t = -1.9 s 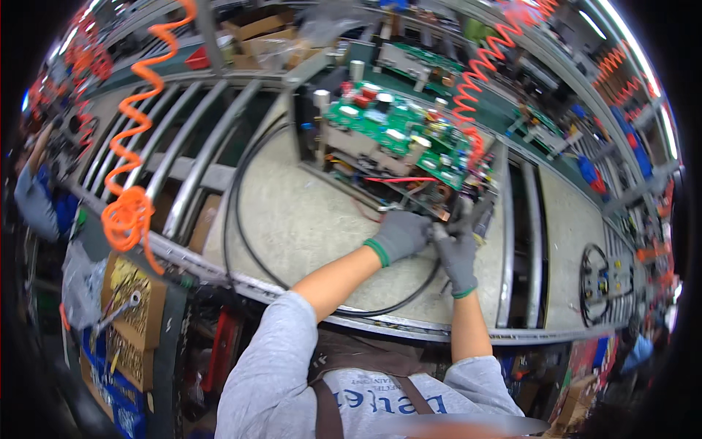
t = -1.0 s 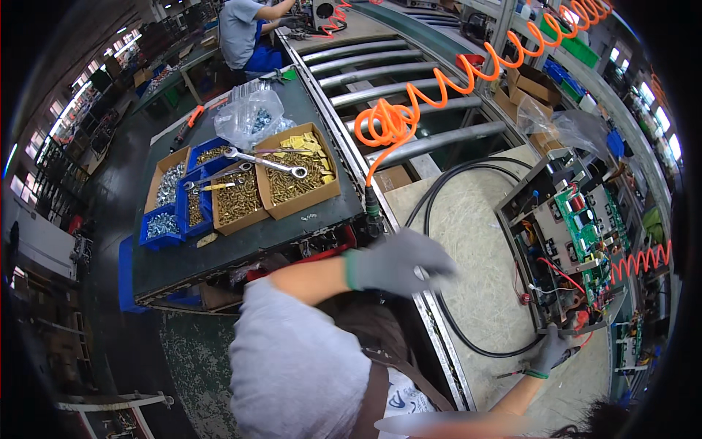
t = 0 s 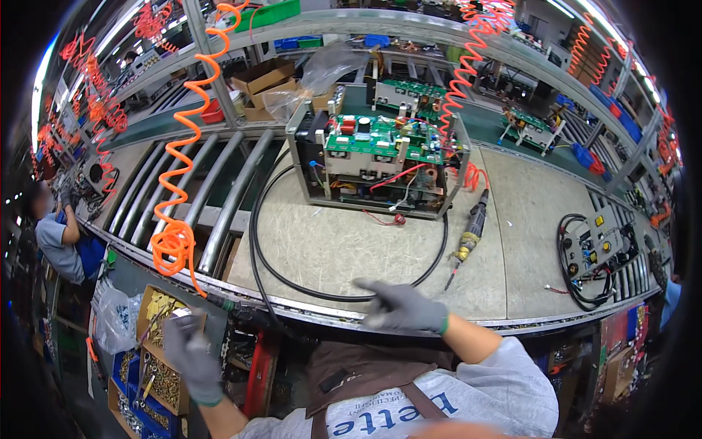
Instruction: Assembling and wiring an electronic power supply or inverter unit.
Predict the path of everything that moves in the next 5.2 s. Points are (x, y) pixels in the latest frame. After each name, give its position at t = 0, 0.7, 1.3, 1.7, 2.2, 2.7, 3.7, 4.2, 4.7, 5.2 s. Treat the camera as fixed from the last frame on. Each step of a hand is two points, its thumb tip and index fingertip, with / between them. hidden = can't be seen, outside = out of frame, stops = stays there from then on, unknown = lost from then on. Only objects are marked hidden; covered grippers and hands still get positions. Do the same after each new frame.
silver combination wrench: (178, 318) (473, 265) (472, 240) (469, 224) (475, 194) (445, 234) (457, 218) (465, 223) (475, 199) (452, 239)
left hand: (195, 333)/(197, 317) (411, 194)/(405, 173) (458, 159)/(458, 136) (482, 151)/(472, 127) (480, 135)/(468, 119) (479, 132)/(467, 118) (481, 136)/(468, 120) (483, 137)/(473, 120) stops
right hand: (371, 323)/(362, 280) (490, 261)/(474, 264) (466, 241)/(465, 237) (461, 225)/(461, 223) (460, 188)/(460, 193) (438, 227)/(437, 226) (442, 208)/(444, 212) (454, 213)/(455, 217) (455, 189)/(456, 200) (444, 226)/(445, 225)

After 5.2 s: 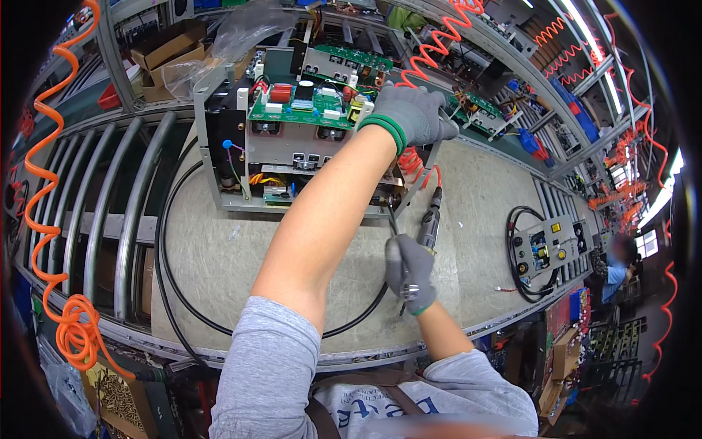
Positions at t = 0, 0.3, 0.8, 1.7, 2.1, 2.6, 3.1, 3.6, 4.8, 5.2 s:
open inverter unit with green circuit board: (301, 138) (301, 138) (301, 138) (301, 138) (301, 138) (301, 138) (301, 138) (301, 138) (257, 207) (252, 206)
silver combination wrench: (400, 252) (398, 252) (427, 178) (430, 196) (414, 231) (410, 232) (401, 241) (466, 216) (343, 329) (415, 282)
left hand: (454, 129)/(436, 108) (441, 118)/(424, 104) (443, 117)/(428, 105) (448, 124)/(434, 112) (442, 120)/(429, 110) (441, 120)/(428, 110) (437, 138)/(427, 126) (353, 228)/(322, 195) (198, 171)/(210, 168) (272, 318)/(205, 303)
right hand: (393, 241)/(394, 239) (380, 237)/(385, 236) (413, 167)/(409, 181) (410, 191)/(404, 195) (402, 219)/(398, 224) (397, 218)/(395, 223) (388, 225)/(387, 225) (472, 181)/(451, 175) (316, 319)/(292, 297) (437, 244)/(417, 238)

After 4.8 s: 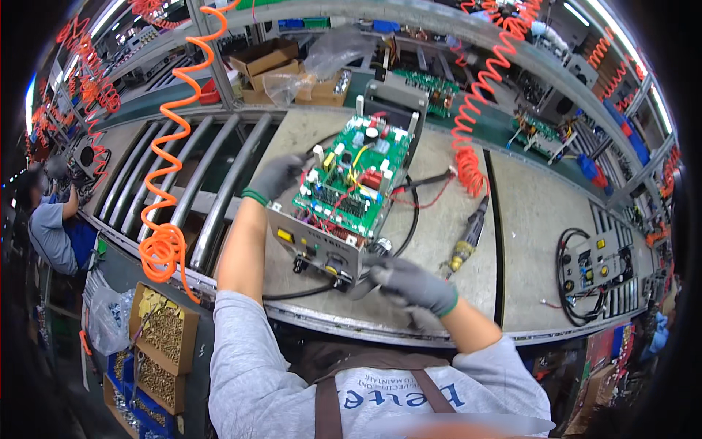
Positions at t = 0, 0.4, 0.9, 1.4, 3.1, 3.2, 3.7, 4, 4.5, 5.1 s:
open inverter unit with green circuit board: (353, 187) (349, 185) (332, 172) (333, 172) (326, 167) (324, 166) (327, 163) stops
silver combination wrench: (400, 291) (468, 279) (426, 257) stops
black pneumatic angle wrench: (244, 307) (244, 307) (244, 307) (244, 307) (366, 277) (368, 268) (371, 246) stops
orange coiled air hose: (165, 159) (165, 159) (165, 159) (165, 159) (466, 181) (444, 189) (457, 187) (452, 186) (414, 198) (415, 192)
left hand: (307, 156)/(316, 157) (344, 276)/(291, 252) (321, 256)/(288, 228) (286, 320)/(278, 314) (302, 266)/(292, 237) (307, 261)/(299, 231) (316, 265)/(305, 237) (317, 265)/(302, 240) (320, 265)/(315, 246) (318, 267)/(316, 246)
right hand: (383, 268)/(366, 257) (491, 248)/(475, 242) (445, 233)/(438, 234) (442, 263)/(441, 249) (375, 312)/(383, 291) (371, 300)/(381, 277) (367, 282)/(383, 262) (360, 289)/(376, 264) (365, 298)/(375, 280) (361, 297)/(371, 280)

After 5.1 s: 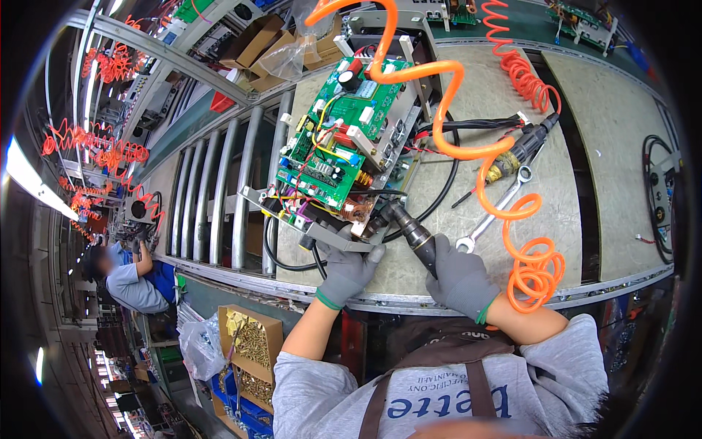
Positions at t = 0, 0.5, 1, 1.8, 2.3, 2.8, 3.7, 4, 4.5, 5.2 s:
open inverter unit with green circuit board: (340, 137) (345, 137) (335, 187) (335, 187) (335, 187) (335, 187) (342, 145) (345, 144) (344, 146) (341, 149)
silver combination wrench: (495, 210) (495, 210) (495, 210) (495, 210) (487, 230) (472, 262) (413, 251) (414, 254) (421, 250) (425, 247)
black pneumatic angle wrench: (420, 239) (416, 233) (429, 309) (320, 318) (305, 318) stops
orange coiled air hose: (461, 137) (479, 126) (385, 105) (181, 237) (157, 207) stops
left hand: (382, 251)/(373, 229) (376, 243)/(360, 220) (439, 338)/(425, 303) (334, 300)/(318, 300) (355, 319)/(342, 316) (419, 286)/(427, 274) (379, 249)/(360, 221) (382, 246)/(364, 228) (386, 234)/(367, 229) (389, 235)/(372, 223)
right hand: (436, 275)/(443, 251) (430, 272)/(442, 243) (458, 342)/(445, 345) (528, 232)/(527, 224) (492, 236)/(484, 223) (495, 262)/(474, 243) (437, 268)/(428, 255) (438, 274)/(425, 254) (431, 271)/(430, 249) (440, 267)/(439, 245)

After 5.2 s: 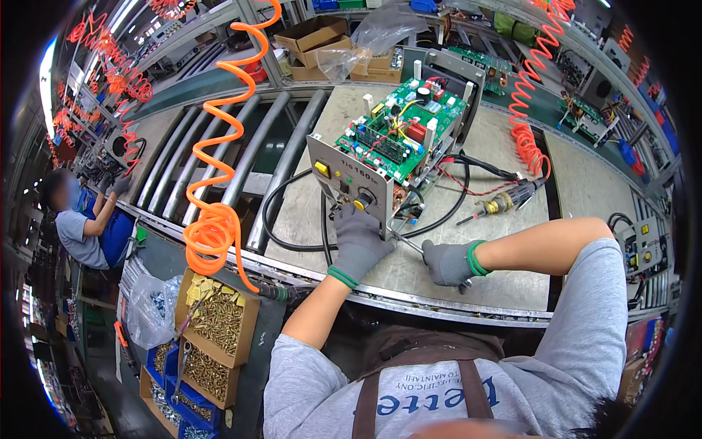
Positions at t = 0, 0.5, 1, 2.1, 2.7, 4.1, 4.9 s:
open inverter unit with green circuit board: (397, 143) (392, 143) (390, 137) (381, 138) (380, 135) (397, 147) (485, 191)
silver combination wrench: (423, 255) (418, 255) (419, 254) (408, 250) (474, 212) (486, 81) (563, 156)
left hand: (392, 238)/(379, 224) (388, 240)/(374, 230) (389, 238)/(374, 227) (382, 241)/(371, 226) (379, 234)/(335, 214) (380, 242)/(347, 227) (449, 219)/(447, 223)
right hand: (435, 274)/(434, 257) (426, 269)/(426, 258) (428, 269)/(427, 261) (415, 269)/(415, 261) (476, 222)/(473, 209) (469, 88)/(465, 87) (549, 152)/(541, 151)

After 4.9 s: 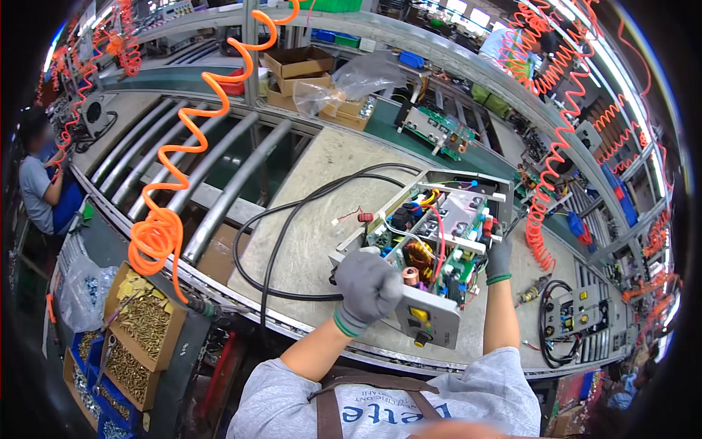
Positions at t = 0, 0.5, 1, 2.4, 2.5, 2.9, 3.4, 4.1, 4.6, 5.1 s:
open inverter unit with green circuit board: (430, 250) (431, 258) (433, 233) (426, 234) (426, 234) (426, 234) (377, 205) (235, 159) (240, 148) (250, 146)
silver combination wrench: (511, 227) (512, 241) (527, 230) (455, 320) (473, 308) (466, 312) (425, 297) (285, 244) (460, 275) (520, 335)
beige pallet board: (378, 241) (378, 241) (378, 241) (378, 241) (378, 241) (378, 241) (351, 255) (259, 218) (241, 170) (276, 174)
left hand: (394, 273)/(391, 276) (371, 305)/(341, 273) (331, 228)/(347, 226) (371, 308)/(376, 311) (377, 304)/(382, 309) (366, 274)/(367, 279) (322, 266)/(321, 259) (344, 312)/(332, 294) (286, 250)/(273, 234) (471, 340)/(480, 325)
right hand: (498, 222)/(490, 220) (498, 239)/(494, 235) (520, 231)/(519, 235) (456, 318)/(451, 307) (469, 308)/(471, 292) (457, 314)/(461, 293) (414, 300)/(417, 276) (276, 250)/(280, 226) (459, 278)/(460, 275) (519, 341)/(519, 341)

